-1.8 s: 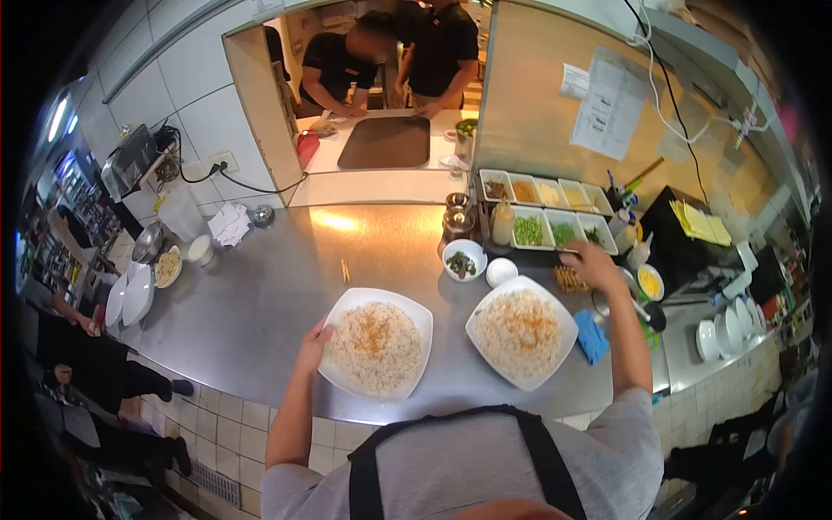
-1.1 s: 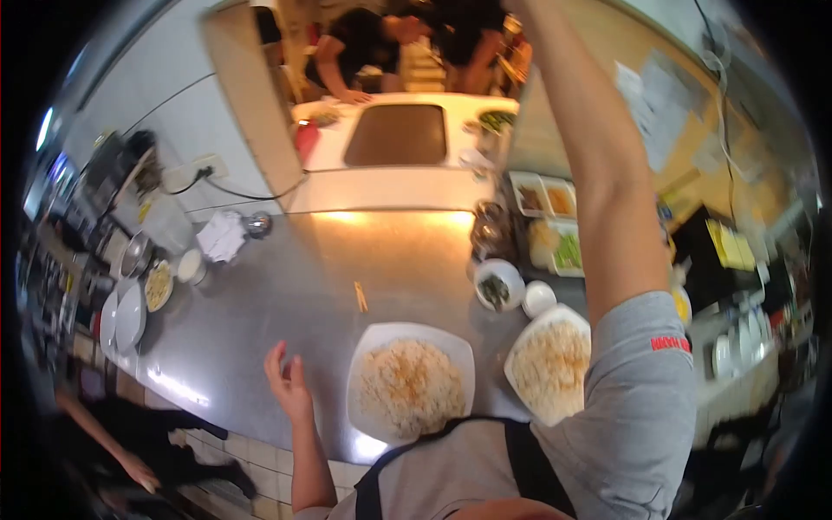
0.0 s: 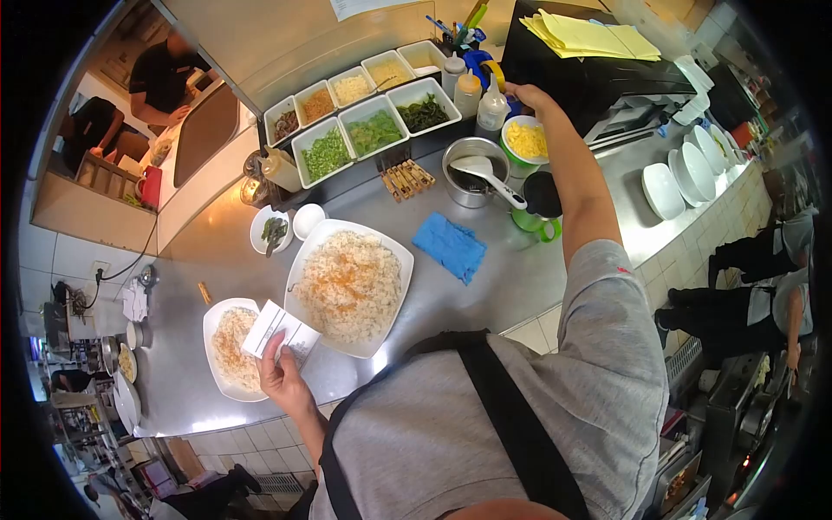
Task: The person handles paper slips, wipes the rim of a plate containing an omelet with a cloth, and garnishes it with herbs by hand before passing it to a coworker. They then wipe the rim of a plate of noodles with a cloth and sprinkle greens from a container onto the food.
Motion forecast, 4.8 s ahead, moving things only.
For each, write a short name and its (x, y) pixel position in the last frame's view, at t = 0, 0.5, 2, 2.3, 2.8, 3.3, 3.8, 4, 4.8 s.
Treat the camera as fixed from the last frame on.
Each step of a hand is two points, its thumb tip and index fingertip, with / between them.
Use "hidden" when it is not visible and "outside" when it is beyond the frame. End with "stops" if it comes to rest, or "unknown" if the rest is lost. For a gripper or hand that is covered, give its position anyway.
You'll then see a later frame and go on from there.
white paper order slip: (281, 334) (302, 273) (215, 32) (236, 1) outside hidden hidden hidden hidden
left hand: (285, 349)/(280, 335) (307, 298)/(304, 280) (232, 64)/(240, 49) (248, 21)/(251, 10) (256, 10)/(252, 13) (212, 266)/(219, 228) (158, 399)/(155, 370) (140, 383)/(137, 360) (245, 299)/(241, 282)
right hand: (501, 85)/(501, 99) (513, 106)/(513, 108) outside outside outside (131, 21)/(133, 16) unknown

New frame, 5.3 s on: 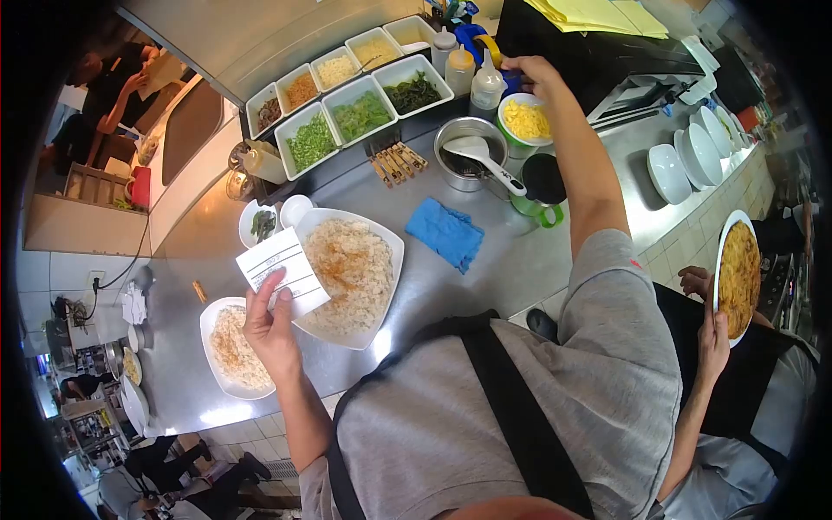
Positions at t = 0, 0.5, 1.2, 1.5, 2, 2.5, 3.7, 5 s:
white paper order slip: (282, 274) (295, 268) (231, 263) (179, 118) (176, 20) (159, 20) (161, 7) (161, 7)
left hand: (288, 292)/(280, 272) (295, 291)/(292, 270) (224, 291)/(225, 270) (186, 306)/(177, 283) (200, 349)/(194, 340) (208, 366)/(203, 357) (196, 382)/(195, 377) (196, 389)/(192, 376)
right hand: (503, 63)/(503, 68) (526, 82)/(529, 78) (212, 241)/(213, 226) (167, 90)/(170, 86) outside unknown

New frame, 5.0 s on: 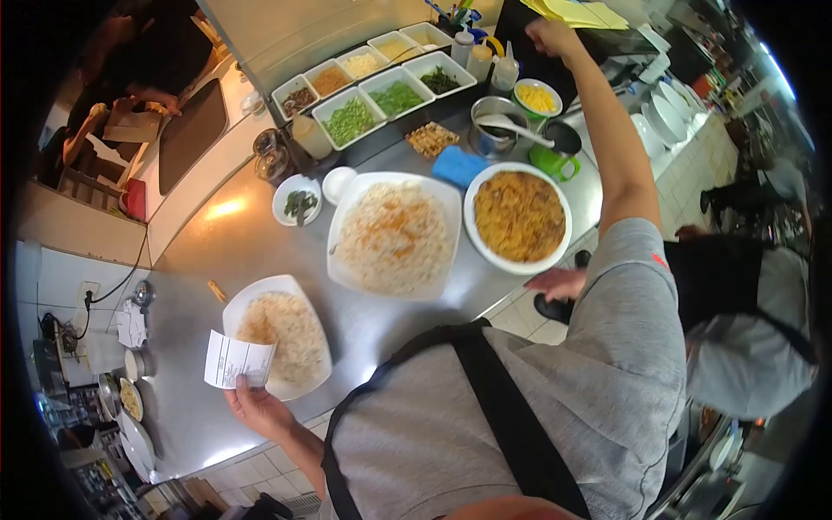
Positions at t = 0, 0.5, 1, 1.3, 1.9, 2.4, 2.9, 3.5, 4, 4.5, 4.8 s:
white paper order slip: (239, 361) (290, 319) (312, 290) (333, 262) (395, 251) (244, 201) (202, 39) (199, 5) (191, 10) stops
left hand: (236, 380)/(228, 366) (287, 342)/(273, 330) (309, 318)/(292, 305) (325, 287)/(312, 277) (382, 250)/(381, 222) (253, 280)/(237, 254) (252, 402)/(245, 400) stops
right hand: (525, 34)/(525, 37) (503, 57)/(501, 63) (518, 73)/(517, 76) (525, 62)/(526, 61) (396, 203)/(343, 205) (234, 154)/(235, 150) (201, 22)/(203, 16) outside (190, 10)/(187, 3) (238, 12)/(238, 9) (317, 82)/(312, 76)

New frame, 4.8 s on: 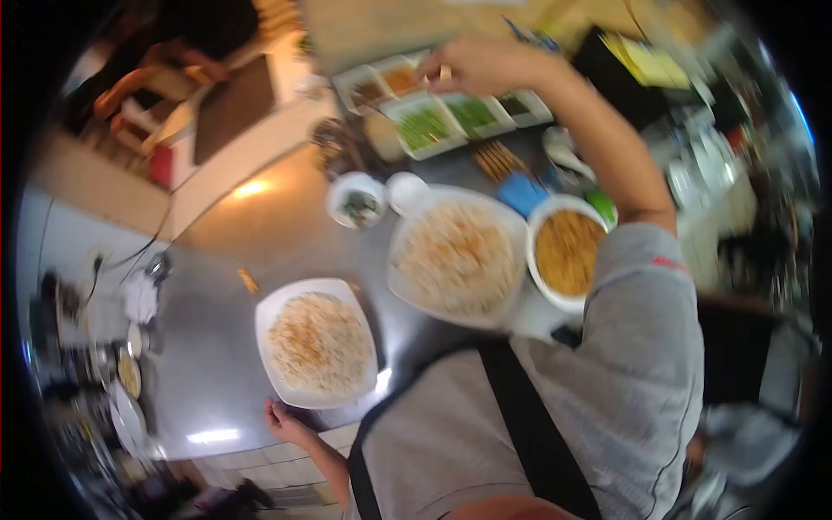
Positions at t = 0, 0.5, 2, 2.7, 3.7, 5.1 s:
square white plate of rice: (316, 342) (316, 342) (316, 342) (316, 342) (316, 339) (179, 373)
square white plate of rice: (458, 256) (458, 256) (458, 256) (450, 274) (448, 274) (227, 333)
wooden clothespin: (247, 279) (247, 279) hidden hidden (510, 234) (446, 261)
left hand: (274, 405)/(270, 398) (254, 405)/(255, 389) (256, 301)/(248, 286) (245, 282)/(244, 278) (288, 389)/(296, 377) (254, 415)/(259, 401)
right hand: (434, 84)/(424, 75) (648, 251)/(640, 253) (517, 210)/(521, 203) (525, 272)/(532, 269) (506, 266)/(505, 255) (456, 268)/(455, 258)

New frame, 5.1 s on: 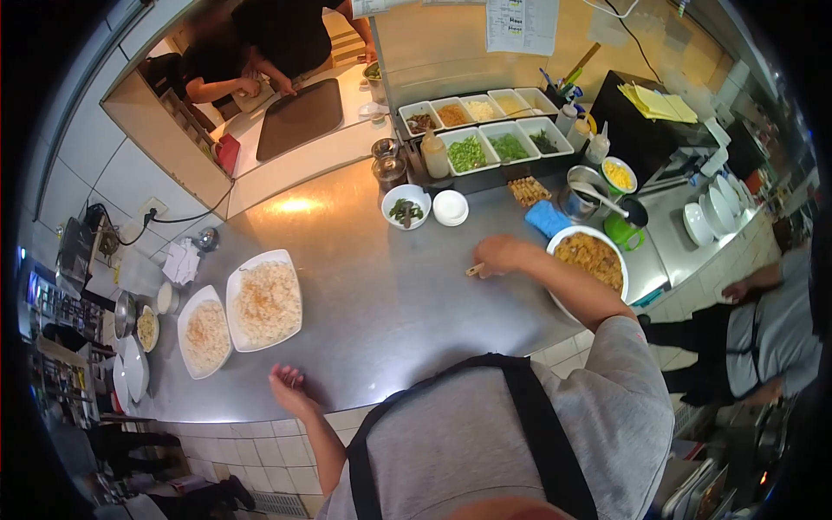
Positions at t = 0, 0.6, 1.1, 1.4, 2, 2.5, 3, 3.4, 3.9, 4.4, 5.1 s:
round white plate with omelet: (589, 265) (589, 265) (589, 265) (589, 265) (589, 265) (583, 274) (566, 282) (497, 289) (495, 286) (485, 284) (487, 281)
blue cloth: (547, 218) (547, 218) (547, 218) (547, 218) (547, 218) (547, 218) (547, 218) (547, 218) (548, 220) (540, 216) (538, 235)
wooden clothespin: (474, 270) (529, 235) stops
left hand: (270, 376)/(278, 366) (358, 324)/(342, 318) (358, 322)/(342, 317) (358, 322)/(342, 317) (360, 326)/(343, 319) (467, 311)/(463, 301) (524, 306)/(519, 292) (462, 313)/(456, 298) (456, 309)/(448, 293) (443, 269)/(442, 259) (447, 262)/(446, 254)
right hand: (483, 270)/(483, 263) (476, 16)/outside (475, 18)/outside (473, 20)/(463, 1) (529, 93)/(537, 95) (631, 274)/(628, 267) (612, 289)/(612, 271) (562, 276)/(558, 264) (561, 238)/(560, 223) (552, 224)/(542, 209) (554, 241)/(533, 241)

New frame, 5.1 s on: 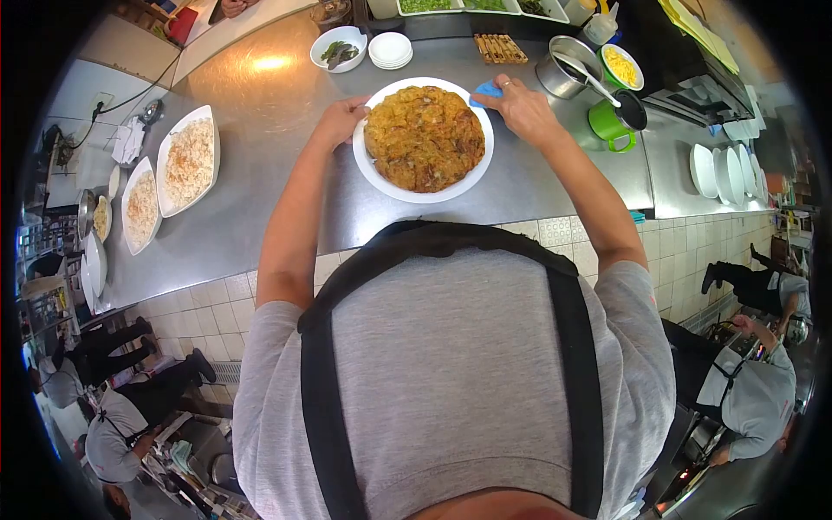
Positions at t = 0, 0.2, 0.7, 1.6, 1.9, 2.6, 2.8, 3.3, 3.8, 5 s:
round white plate with omelet: (424, 139) (424, 139) (422, 139) (430, 141) (444, 140) stops
blue cloth: (487, 94) (498, 109) (509, 95) (540, 96) stops
wooden clothespin: (480, 94) (480, 94) (480, 94) (506, 115) (488, 86) stops
left hand: (367, 109)/(371, 101) (368, 109)/(371, 101) (361, 113)/(367, 102) (369, 160)/(364, 145) (374, 177)/(374, 161) (304, 198)/(302, 190) stops
right hand: (506, 103)/(478, 97) (515, 116)/(490, 109) (522, 107)/(504, 95) (519, 120)/(520, 114) (512, 35)/(517, 37) outside outside outside outside outside

